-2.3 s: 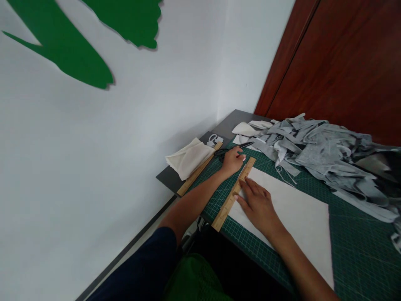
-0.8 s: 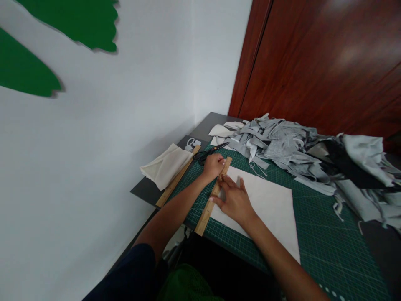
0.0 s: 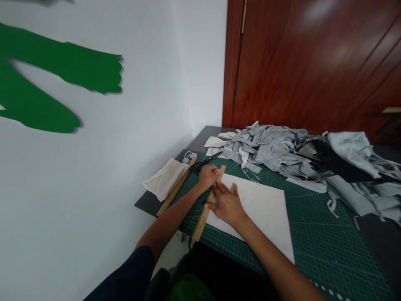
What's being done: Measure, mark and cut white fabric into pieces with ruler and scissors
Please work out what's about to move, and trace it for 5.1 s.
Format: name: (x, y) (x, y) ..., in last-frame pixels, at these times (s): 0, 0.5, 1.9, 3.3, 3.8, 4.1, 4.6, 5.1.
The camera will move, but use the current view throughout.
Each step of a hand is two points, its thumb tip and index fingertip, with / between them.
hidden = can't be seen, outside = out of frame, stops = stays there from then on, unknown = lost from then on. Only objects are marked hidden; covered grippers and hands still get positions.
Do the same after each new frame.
short wooden ruler: (210, 201) (211, 202) (212, 199) (224, 199) (246, 219) (245, 223) (239, 223) (243, 227)
pink tailor's chalk: (217, 173) (214, 182) (197, 219) (190, 186) (207, 202) (206, 198) (199, 199) (205, 204)
left hand: (218, 170)/(219, 173) (214, 179)/(215, 181) (199, 216)/(198, 216) (190, 184)/(192, 187) (208, 202)/(210, 203) (206, 197)/(210, 198) (200, 197)/(202, 199) (205, 203)/(208, 205)
right hand: (205, 201)/(211, 186) (207, 202)/(211, 186) (207, 201)/(213, 189) (228, 237)/(221, 226) (305, 243)/(299, 240) (303, 255)/(297, 250) (298, 258)/(286, 245) (296, 260)/(286, 246)

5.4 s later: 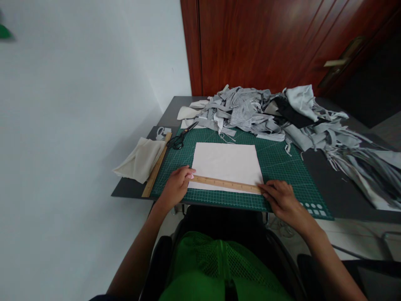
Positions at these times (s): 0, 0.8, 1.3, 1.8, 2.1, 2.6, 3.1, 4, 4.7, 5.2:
pink tailor's chalk: (190, 176) (192, 175) (193, 177) (196, 178) (196, 179) (197, 178) (190, 176) (180, 172) (180, 176) (193, 183)
left hand: (190, 175)/(194, 175) (190, 174)/(195, 174) (193, 176)/(197, 178) (196, 178)/(202, 175) (196, 178)/(202, 175) (196, 178)/(201, 177) (190, 175)/(193, 177) (180, 170)/(182, 174) (179, 172)/(181, 176) (191, 183)/(195, 183)

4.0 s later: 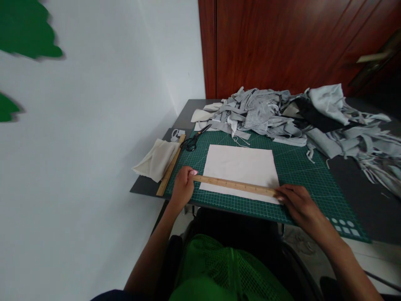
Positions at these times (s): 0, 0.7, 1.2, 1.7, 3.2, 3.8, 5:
short wooden ruler: (233, 185) (234, 191) (236, 191) stops
pink tailor's chalk: (193, 173) (193, 176) (204, 184) (214, 193) (214, 192) (214, 189) (243, 199)
left hand: (192, 171)/(194, 174) (192, 173)/(194, 176) (203, 184)/(207, 185) (213, 192)/(218, 194) (214, 190)/(218, 194) (216, 188)/(217, 191) (243, 200)/(246, 201)
right hand: (282, 199)/(274, 191) (284, 206)/(276, 199) (283, 206)/(274, 199) (279, 203)/(272, 196) (279, 202)/(274, 198) stops

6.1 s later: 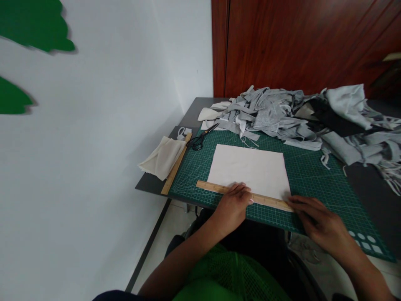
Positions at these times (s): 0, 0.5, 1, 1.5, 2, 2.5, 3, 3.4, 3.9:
short wooden ruler: (244, 196) (241, 192) (243, 191) (240, 192) stops
pink tailor's chalk: (251, 201) (251, 198) (252, 195) (266, 195) (266, 197) (264, 194) (264, 193) (239, 210) (228, 225)
left hand: (250, 201)/(255, 201) (244, 196)/(254, 195) (249, 196)/(255, 190) (247, 197)/(256, 197) (249, 195)/(252, 194) (247, 194)/(255, 178) (249, 197)/(259, 180) stops
right hand: (298, 212)/(286, 205) (251, 204)/(243, 188) (255, 197)/(245, 190) (267, 195)/(266, 200) (267, 195)/(265, 201) (265, 193)/(264, 198) (264, 191)/(262, 196) (241, 211)/(232, 212) (222, 237)/(215, 233)

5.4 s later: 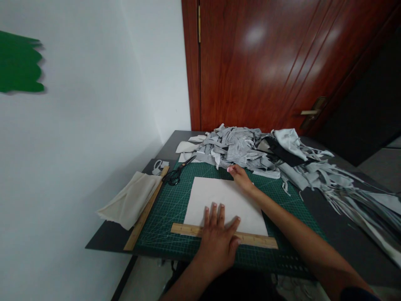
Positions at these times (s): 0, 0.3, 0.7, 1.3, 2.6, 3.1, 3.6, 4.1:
pink tailor's chalk: (230, 169) (249, 169) (254, 180) (259, 174) (267, 180) hidden hidden hidden
left hand: (237, 242)/(240, 219) (237, 241)/(240, 219) (236, 239)/(241, 218) (235, 237)/(241, 218) (233, 233)/(233, 232) (229, 236)/(234, 239) (229, 237)/(236, 242) (232, 241)/(235, 242)
right hand: (226, 167)/(228, 172) (246, 168)/(249, 170) (250, 182)/(253, 181) (256, 175)/(256, 178) (233, 215)/(231, 210) (262, 178)/(260, 177) (259, 177)/(265, 181) (249, 179)/(250, 181)

